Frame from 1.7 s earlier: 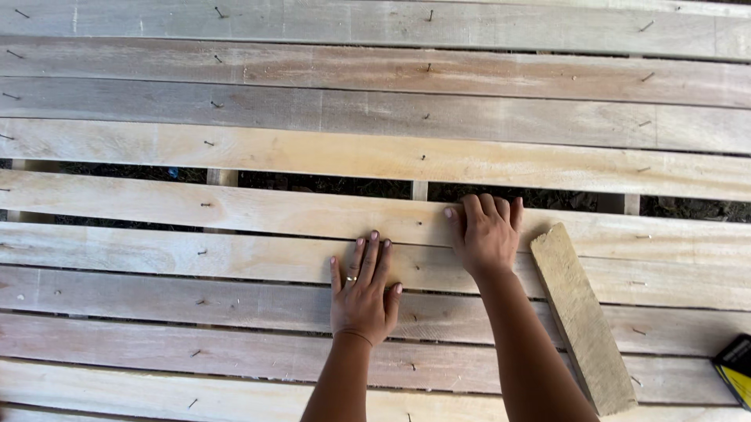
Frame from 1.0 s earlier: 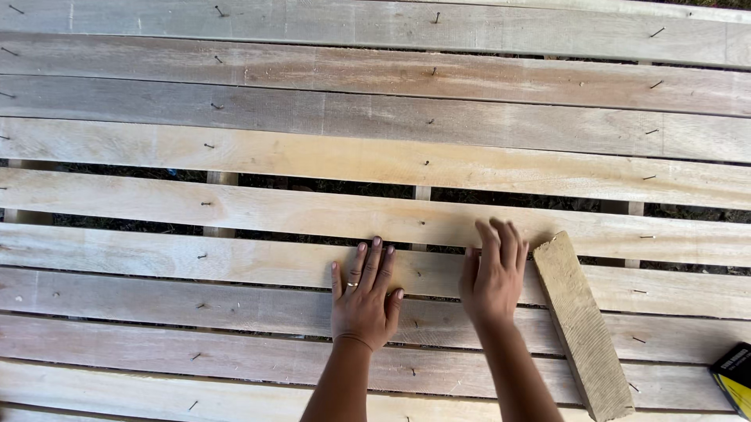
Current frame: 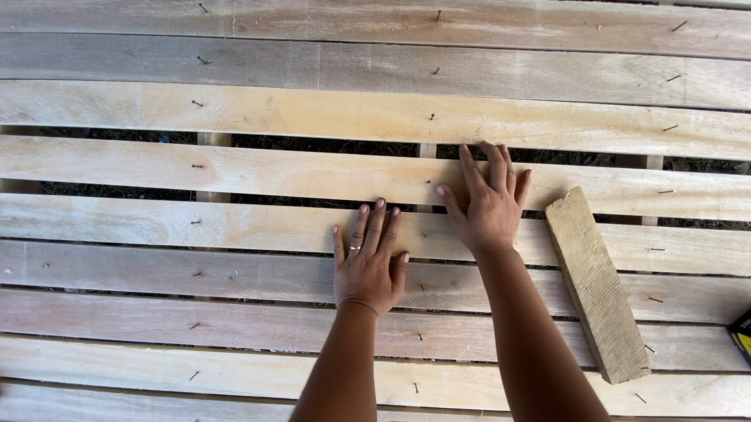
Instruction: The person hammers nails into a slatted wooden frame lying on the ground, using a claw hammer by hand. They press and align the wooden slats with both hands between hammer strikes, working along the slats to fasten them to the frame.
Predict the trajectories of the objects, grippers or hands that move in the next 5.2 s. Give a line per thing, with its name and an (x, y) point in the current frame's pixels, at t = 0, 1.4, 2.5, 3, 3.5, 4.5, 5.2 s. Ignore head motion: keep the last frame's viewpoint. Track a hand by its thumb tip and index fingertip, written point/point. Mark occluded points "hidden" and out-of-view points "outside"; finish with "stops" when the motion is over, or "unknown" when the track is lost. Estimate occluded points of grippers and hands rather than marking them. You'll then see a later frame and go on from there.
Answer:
yellow wooden slat: (431, 118) (431, 118) (426, 132) (427, 136) (426, 137) stops
left hand: (403, 253)/(395, 209) (376, 237)/(366, 200) (392, 210)/(376, 170) (394, 207)/(372, 167) stops
right hand: (442, 190)/(466, 151) (456, 189)/(453, 163) (426, 148)/(431, 128) (430, 148)/(429, 145) (429, 150)/(428, 146) (451, 150)/(463, 124) (450, 150)/(462, 124)

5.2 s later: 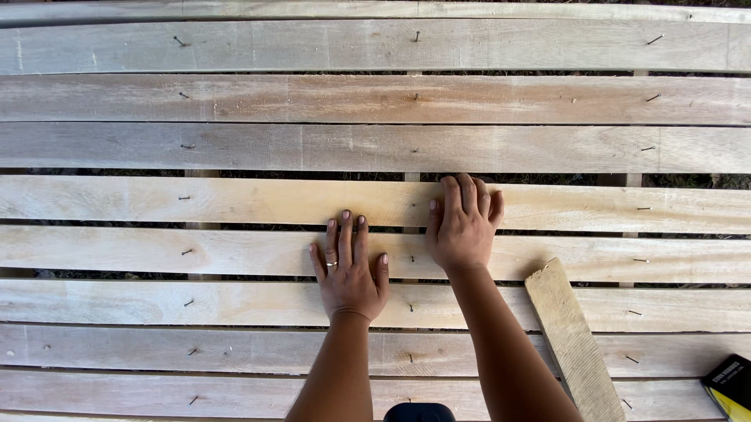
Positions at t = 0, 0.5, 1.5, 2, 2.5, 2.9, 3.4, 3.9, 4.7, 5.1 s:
left hand: (382, 256)/(359, 217) (384, 262)/(361, 226) (388, 203)/(376, 167) (399, 170)/(387, 141) (400, 163)/(390, 142) (419, 174)/(412, 172) (410, 179)/(412, 176) (408, 175)/(392, 148) (395, 138)/(384, 97) (395, 136)/(388, 92)
right hand: (437, 203)/(448, 177) (440, 208)/(449, 185) (437, 212)/(448, 189) (436, 218)/(446, 195) (435, 219)/(446, 196) (434, 218)/(445, 198) (433, 219)/(445, 198) (434, 220)/(444, 198) (433, 226)/(443, 204) (432, 227)/(443, 203)

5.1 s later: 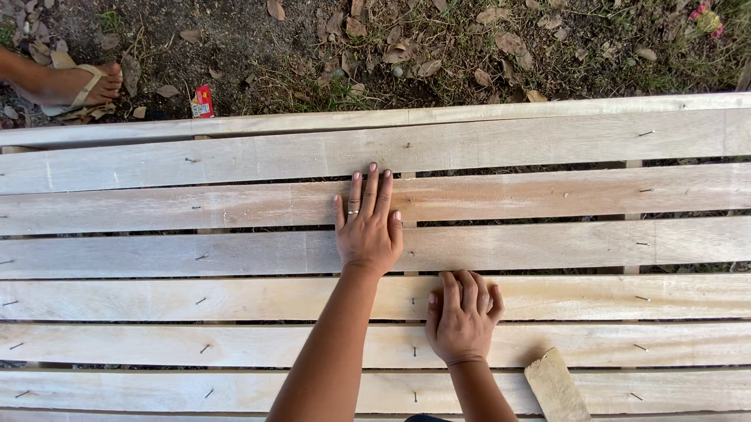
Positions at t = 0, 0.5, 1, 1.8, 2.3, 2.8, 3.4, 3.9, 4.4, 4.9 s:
wide grey-white wooden slat: (407, 148) (407, 148) (407, 150) (407, 153) (405, 152) (409, 156) (416, 113) stops
left hand: (395, 210)/(387, 168) (399, 129)/(384, 90) (385, 127)/(379, 113) (380, 120)/(372, 118) (384, 123)/(377, 122) (385, 127)/(379, 124) (388, 94)/(371, 48) (218, 285)/(211, 260) outside outside
right hand: (436, 295)/(445, 272) (435, 297)/(444, 275) (436, 306)/(445, 283) (443, 311)/(443, 287) (417, 116)/(430, 91) (436, 155)/(455, 119) (404, 236)/(445, 197) (405, 204)/(445, 147) (197, 397)/(166, 366) (199, 396)/(178, 362)

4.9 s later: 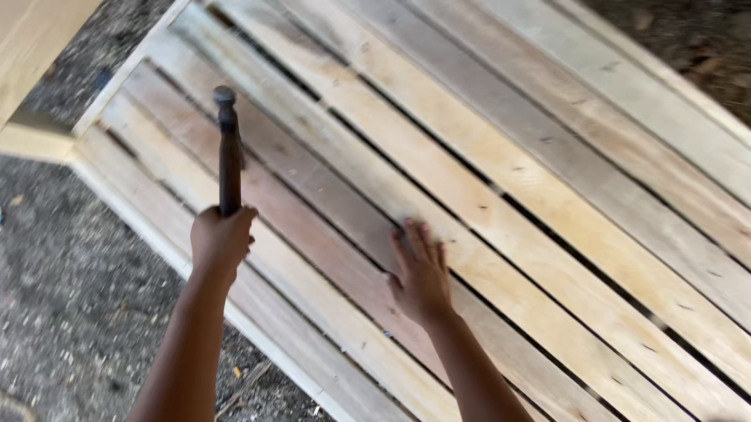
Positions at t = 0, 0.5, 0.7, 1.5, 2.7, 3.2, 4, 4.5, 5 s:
claw hammer: (230, 164) (738, 336) outside outside outside outside outside (701, 399) outside
wide grey-white wooden slat: (669, 103) (669, 103) (669, 103) outside outside outside outside outside outside
left hand: (252, 213)/(247, 226) (630, 356)/(598, 348) (624, 288)/(624, 279) outside outside/(742, 169) outside/(745, 163) (743, 179)/(737, 167) (707, 182)/(694, 173) (719, 179)/(712, 169)
right hand: (384, 263)/(390, 225) (663, 332)/(675, 326) (727, 362)/(728, 364) outside (727, 237)/outside (730, 237)/outside (743, 231)/outside (650, 410)/outside outside

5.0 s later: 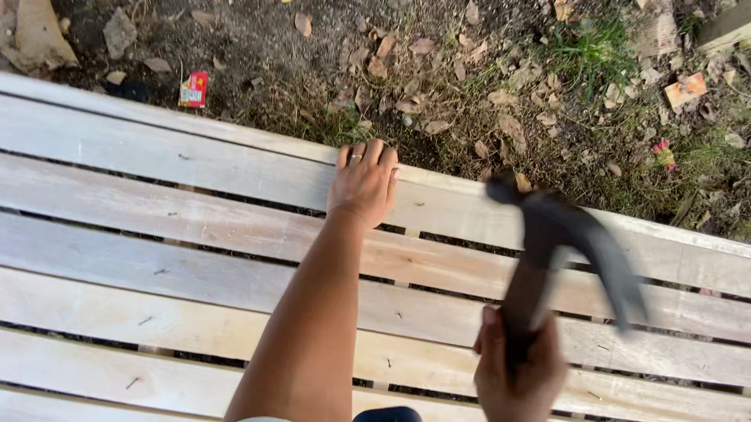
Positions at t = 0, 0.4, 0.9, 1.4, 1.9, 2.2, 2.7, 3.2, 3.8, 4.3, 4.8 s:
claw hammer: (528, 287) (495, 256) (480, 254) (545, 262) (536, 272) stops
left hand: (397, 170)/(390, 161) (400, 167)/(395, 150) (396, 167)/(393, 154) (393, 174)/(388, 165) (391, 174)/(387, 163) (379, 281)/(373, 237) (382, 279)/(375, 239) (384, 272)/(380, 233) (376, 262)/(367, 224) (369, 259)/(366, 224) (374, 260)/(375, 222)
right hand: (492, 321)/(503, 318) (475, 293)/(495, 300) (452, 273)/(472, 275) (529, 291)/(557, 277) (413, 283)/(435, 254) (405, 281)/(427, 255) (413, 286)/(430, 255) (415, 279)/(430, 251) (406, 309)/(437, 277) (407, 331)/(434, 295) (409, 322)/(433, 295)

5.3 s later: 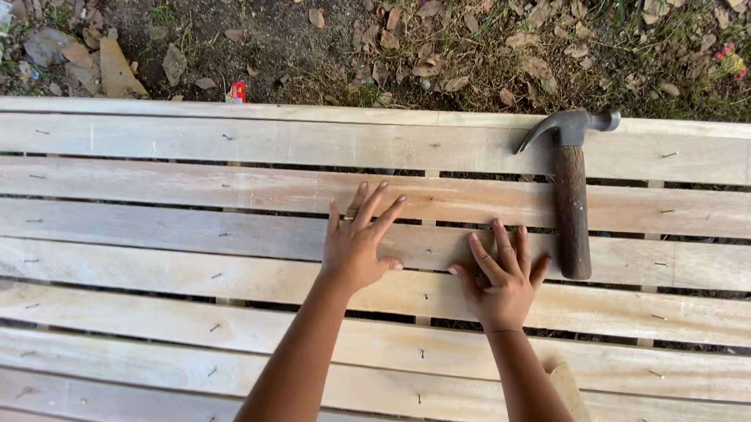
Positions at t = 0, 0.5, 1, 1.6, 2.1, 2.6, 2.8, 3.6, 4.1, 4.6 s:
left hand: (397, 271)/(399, 202) (402, 266)/(401, 206) (403, 255)/(389, 206) (410, 287)/(402, 260) (408, 277)/(404, 243) (379, 359)/(369, 326) (379, 357)/(371, 320) (390, 408)/(375, 368) (383, 403)/(375, 367) (388, 417)/(370, 379)
right hand: (450, 266)/(470, 235) (450, 270)/(478, 230) (445, 300)/(459, 269) (449, 297)/(462, 266) (456, 369)/(478, 335) (458, 359)/(471, 327) (457, 353)/(471, 320) (452, 408)/(481, 374) outside/(490, 399) outside/(491, 393)

